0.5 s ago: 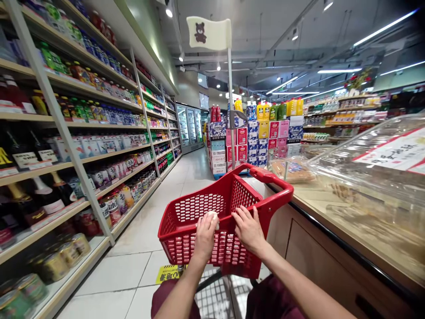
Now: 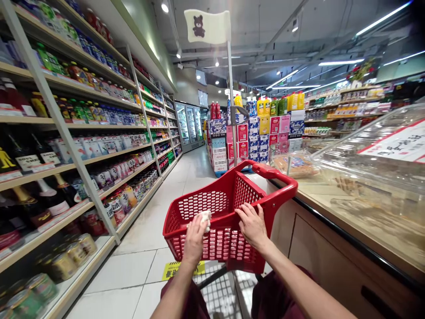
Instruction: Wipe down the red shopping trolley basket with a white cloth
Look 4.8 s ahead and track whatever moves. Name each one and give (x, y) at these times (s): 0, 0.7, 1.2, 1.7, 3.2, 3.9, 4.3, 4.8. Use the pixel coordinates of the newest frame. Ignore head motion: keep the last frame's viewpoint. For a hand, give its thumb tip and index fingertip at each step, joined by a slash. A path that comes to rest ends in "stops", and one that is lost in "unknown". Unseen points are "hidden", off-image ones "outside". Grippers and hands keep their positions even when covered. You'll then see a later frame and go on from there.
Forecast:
white cloth: (206, 219) (193, 221) (201, 220) hidden (210, 214) (209, 214) (211, 213) (203, 215)
left hand: (195, 233)/(203, 222) (186, 238)/(194, 223) (190, 236)/(198, 223) unknown
right hand: (242, 218)/(235, 210) (242, 218)/(235, 210) (243, 219)/(236, 211) (246, 214)/(240, 207) (251, 209)/(245, 202) stops

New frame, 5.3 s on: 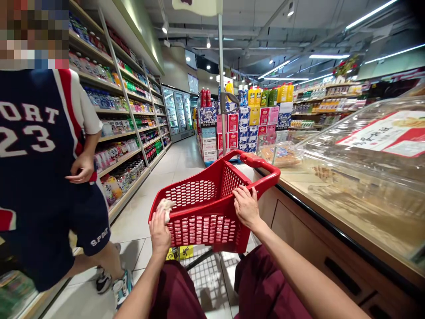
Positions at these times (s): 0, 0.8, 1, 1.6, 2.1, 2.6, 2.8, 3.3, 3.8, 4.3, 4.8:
white cloth: (165, 208) (175, 207) (206, 199) (182, 203) (189, 202) (211, 200) (203, 207) (193, 214) (209, 206) (224, 200) (248, 185)
left hand: (175, 219)/(180, 205) (181, 218)/(187, 204) (194, 217)/(202, 205) (186, 216)/(192, 203) (184, 218)/(192, 205) (200, 215)/(203, 198) (202, 216)/(198, 198) (186, 225)/(188, 211) (189, 227)/(190, 207) (191, 227)/(193, 207) (198, 227)/(197, 206)
right hand: (236, 199)/(231, 193) (236, 198)/(231, 192) (236, 199)/(232, 192) (236, 198)/(231, 192) (235, 198)/(231, 192) (225, 204)/(222, 192) (205, 215)/(201, 202) (200, 208)/(197, 208) (216, 202)/(213, 202) (229, 200)/(222, 195) (254, 188)/(247, 180)

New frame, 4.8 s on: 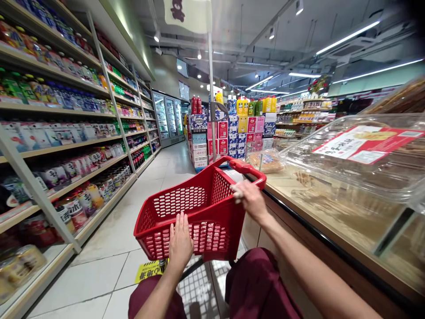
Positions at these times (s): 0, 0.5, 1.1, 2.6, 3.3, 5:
white cloth: (237, 191) (248, 193) (234, 228) (159, 246) (189, 245) (260, 189)
left hand: (188, 236)/(187, 215) (189, 238)/(185, 215) (188, 237)/(186, 215) (139, 259)/(142, 235) (152, 257)/(156, 230) unknown
right hand: (243, 194)/(236, 186) (249, 208)/(244, 200) (241, 221)/(233, 218) (158, 251)/(154, 247) (192, 241)/(184, 243) (256, 203)/(252, 196)

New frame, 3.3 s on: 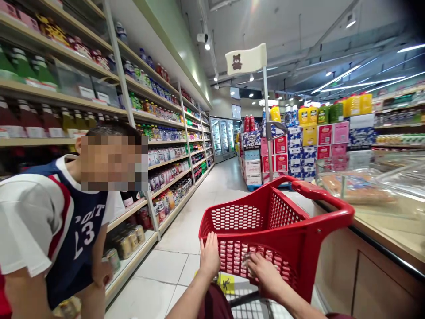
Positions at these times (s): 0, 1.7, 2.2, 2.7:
white cloth: (248, 261) (346, 220) (316, 240) (318, 235)
right hand: (250, 257)/(242, 256) (341, 238)/(333, 227) (328, 242)/(318, 232) (321, 251)/(312, 241)

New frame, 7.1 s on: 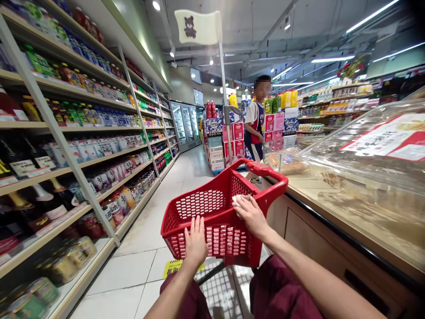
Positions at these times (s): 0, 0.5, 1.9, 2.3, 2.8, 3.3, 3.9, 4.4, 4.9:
white cloth: (238, 202) (253, 191) (363, 159) (240, 203) (244, 199) (265, 187) (227, 209) (230, 208) (172, 216)
left hand: (199, 243)/(202, 218) (198, 242)/(202, 218) (199, 242)/(201, 219) (199, 241)/(201, 218) (200, 240)/(202, 218) (201, 240)/(202, 218) (209, 234)/(206, 214) (222, 212)/(225, 200) (172, 220)/(173, 214)
right hand: (251, 204)/(240, 200) (256, 198)/(246, 196) (336, 173)/(329, 161) (243, 204)/(237, 206) (253, 206)/(245, 205) (260, 197)/(251, 194) (231, 210)/(224, 203) (248, 197)/(242, 195) (244, 204)/(239, 204)

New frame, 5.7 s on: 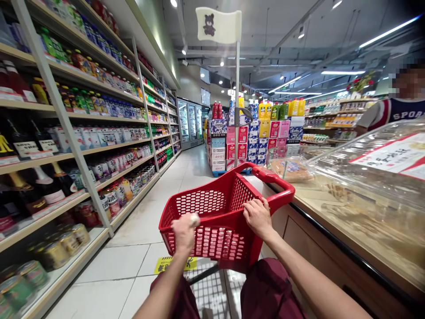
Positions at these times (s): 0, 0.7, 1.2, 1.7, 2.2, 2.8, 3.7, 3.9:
white cloth: (194, 220) (193, 222) (177, 220) (207, 220) (211, 221) (181, 222) (184, 221) (223, 214)
left hand: (190, 223)/(195, 217) (191, 224)/(196, 217) (182, 223)/(187, 214) (197, 225)/(202, 216) (198, 226)/(206, 216) (182, 226)/(185, 212) (185, 224)/(189, 212) (219, 218)/(220, 207)
right hand: (245, 208)/(241, 207) (247, 210)/(241, 205) (244, 209)/(240, 206) (245, 208)/(240, 204) (245, 209)/(239, 204) (244, 209)/(239, 204) (243, 210)/(240, 206) (235, 216)/(231, 207)

